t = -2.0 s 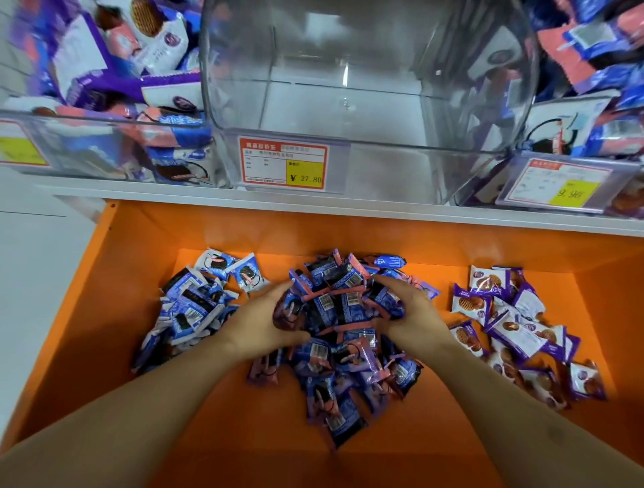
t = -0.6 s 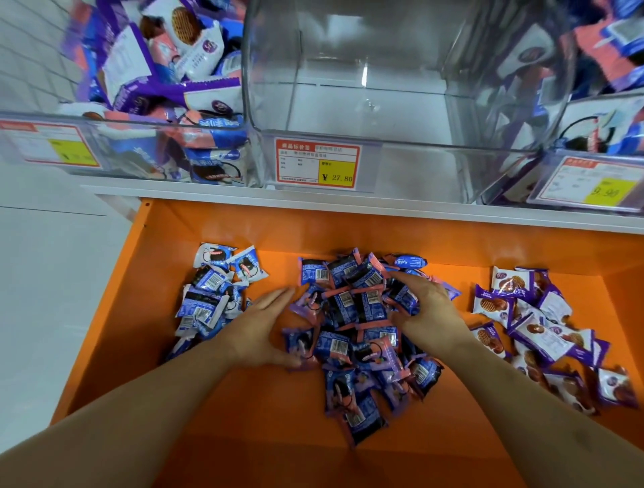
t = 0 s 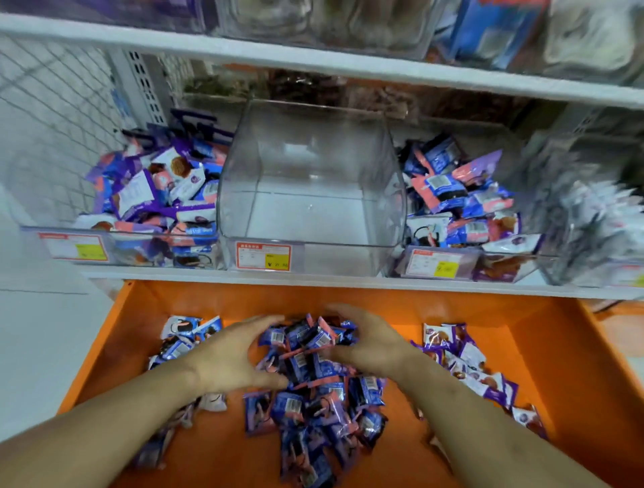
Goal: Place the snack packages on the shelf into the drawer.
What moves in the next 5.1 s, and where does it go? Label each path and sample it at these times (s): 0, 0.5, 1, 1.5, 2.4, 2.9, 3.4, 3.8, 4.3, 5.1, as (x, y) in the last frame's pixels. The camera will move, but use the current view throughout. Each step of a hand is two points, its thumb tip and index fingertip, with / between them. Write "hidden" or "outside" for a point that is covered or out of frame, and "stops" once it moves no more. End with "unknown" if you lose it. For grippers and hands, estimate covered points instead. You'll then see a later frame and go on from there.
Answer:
blue and pink snack packet: (441, 191) (441, 191) (441, 178) (488, 162) (286, 314) hidden hidden hidden hidden hidden
lilac and pink snack packet: (479, 168) (479, 168) (509, 154) (547, 136) (345, 310) hidden hidden hidden hidden hidden
white and blue cookie packet: (430, 229) (430, 229) (430, 229) (430, 229) (430, 229) (430, 229) (448, 211) (353, 265) (172, 349) hidden
dark blue and pink snack packet: hidden hidden hidden hidden hidden hidden (485, 204) (400, 247) (306, 302) hidden
left hand: (288, 380)/(286, 310) (372, 291)/(366, 198) (370, 261)/(362, 189) (377, 243)/(380, 192) (299, 330)/(298, 291) (338, 263)/(344, 207) (337, 272)/(347, 220) (360, 279)/(348, 232) (175, 349)/(177, 288) (352, 280)/(355, 201)
right hand: (323, 351)/(323, 304) (446, 223)/(455, 161) (418, 199)/(444, 137) (463, 179)/(486, 140) (337, 324)/(346, 309) (452, 208)/(462, 168) (449, 205)/(458, 192) (355, 261)/(362, 240) (306, 312)/(299, 270) (443, 213)/(448, 176)

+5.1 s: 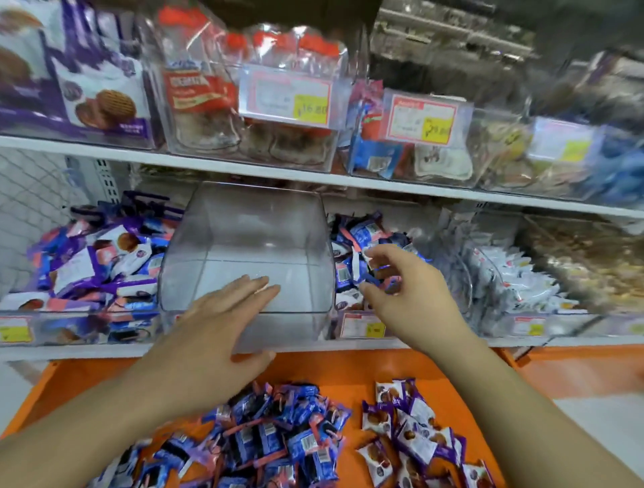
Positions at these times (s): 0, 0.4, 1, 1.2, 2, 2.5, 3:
handful of blue and pink snack packets: (360, 236) (355, 235) (383, 228) (391, 257) (280, 329) (247, 368) (272, 423)
blue and white cookie packet: hidden hidden hidden (373, 303) (242, 413) (90, 445) hidden
left hand: (280, 349)/(283, 277) (275, 377)/(276, 310) (286, 351)/(283, 282) (301, 350)/(294, 288) (256, 428)/(256, 365) (82, 480)/(92, 379) (164, 463)/(179, 390)
right hand: (361, 283)/(363, 252) (338, 262)/(347, 197) (377, 243)/(376, 215) (369, 272)/(374, 230) (271, 350)/(259, 322) (236, 389)/(232, 361) (272, 468)/(278, 365)

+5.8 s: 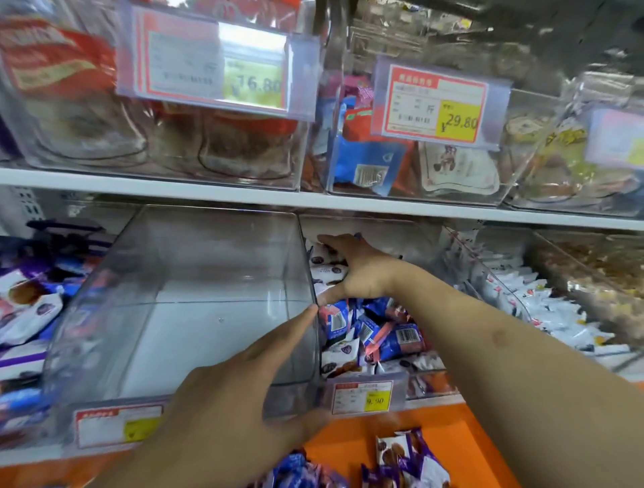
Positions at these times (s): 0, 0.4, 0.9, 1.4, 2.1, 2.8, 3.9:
handful of white and purple biscuit packets: (327, 264) (329, 268) (330, 266) (338, 255) outside outside hidden
handful of blue snack packets: hidden hidden hidden hidden (405, 317) (405, 317) (405, 295)
left hand: (368, 430)/(347, 299) (358, 415)/(325, 291) (350, 413)/(324, 293) (347, 408)/(321, 292) outside/(435, 466) (353, 370)/(349, 308) (352, 362)/(332, 280)
right hand: (320, 302)/(322, 233) (321, 296)/(322, 240) (324, 292)/(320, 243) (326, 275)/(331, 228) outside (439, 366)/(432, 302) (402, 336)/(397, 269)

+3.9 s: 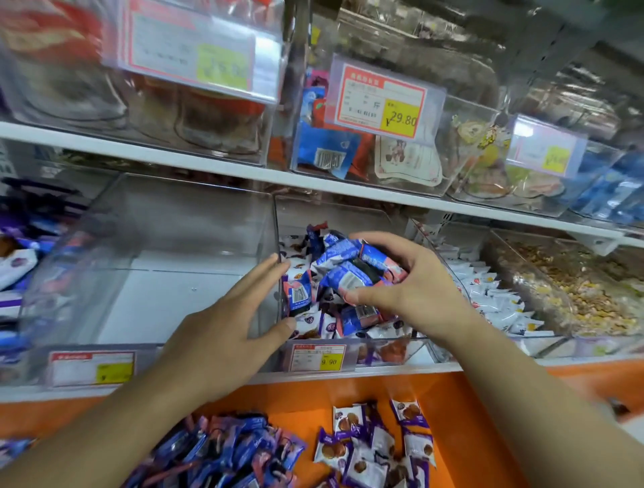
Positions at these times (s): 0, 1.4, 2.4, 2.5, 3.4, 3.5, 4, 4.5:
handful of blue snack packets: (357, 270) outside outside hidden hidden hidden hidden hidden
handful of pink and blue snack packets: hidden hidden (298, 291) (298, 291) (302, 281) (304, 286) (367, 324) outside
left hand: (304, 322)/(293, 251) outside (174, 417)/(195, 333) (225, 386)/(230, 295) (302, 344)/(290, 258) (301, 342)/(287, 258) (289, 367)/(289, 283) outside
right hand: (351, 304)/(353, 247) outside/(91, 458) (320, 329)/(321, 286) (329, 312)/(346, 253) (296, 311)/(289, 253) (296, 314)/(288, 269) (354, 359)/(357, 312) outside

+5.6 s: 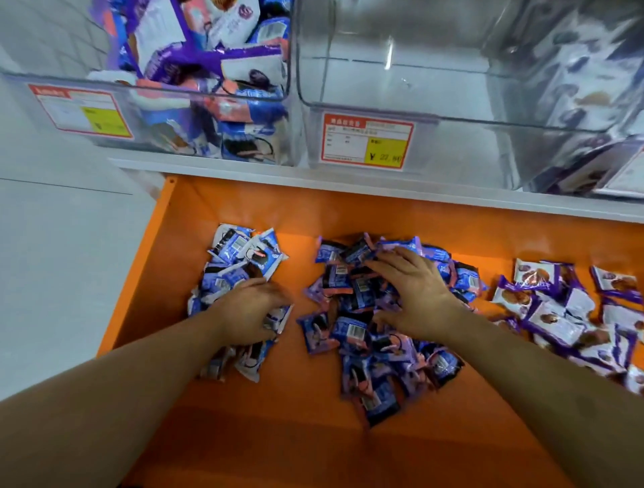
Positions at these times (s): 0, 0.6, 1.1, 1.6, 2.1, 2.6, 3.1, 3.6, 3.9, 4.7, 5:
white-edged blue snack packet: (276, 317) (268, 341) hidden hidden hidden hidden hidden hidden hidden hidden hidden
blue and pink packet with barcode: outside outside outside outside outside (571, 278) (519, 304) hidden hidden hidden hidden
left hand: (278, 336)/(295, 297) (282, 364)/(299, 312) unknown
right hand: (373, 316)/(369, 256) (394, 321)/(377, 255) outside outside outside outside outside outside outside outside outside

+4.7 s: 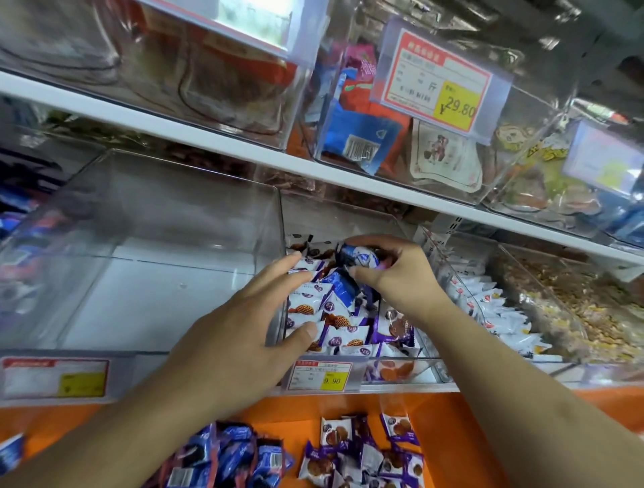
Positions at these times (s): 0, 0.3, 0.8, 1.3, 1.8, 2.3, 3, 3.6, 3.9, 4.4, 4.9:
blue and white cookie packet: (358, 258) (340, 250) (104, 454) hidden hidden hidden hidden hidden hidden hidden hidden
dark blue snack packet: (345, 287) (344, 305) outside outside outside outside hidden hidden hidden hidden hidden
small bright blue snack packet: hidden hidden (342, 287) (342, 287) (342, 287) (342, 287) (342, 287) (355, 280) (398, 270) (289, 400) (378, 426)
purple and white biscuit packet: hidden hidden hidden hidden hidden hidden hidden (339, 267) (364, 281) (169, 464) outside
left hand: (326, 327)/(319, 258) (341, 349)/(296, 227) (61, 460)/(70, 425) outside outside/(52, 473) outside/(56, 393) (312, 339)/(303, 247) (314, 341)/(304, 255) (312, 349)/(307, 257) (171, 484)/(166, 461) outside/(350, 479)
right hand: (353, 271)/(348, 246) (341, 266)/(339, 235) (184, 435)/(185, 439) outside outside/(84, 440) outside/(187, 388) (357, 310)/(370, 264) (351, 296)/(352, 262) (385, 296)/(392, 247) (289, 443)/(275, 364) (370, 448)/(364, 389)

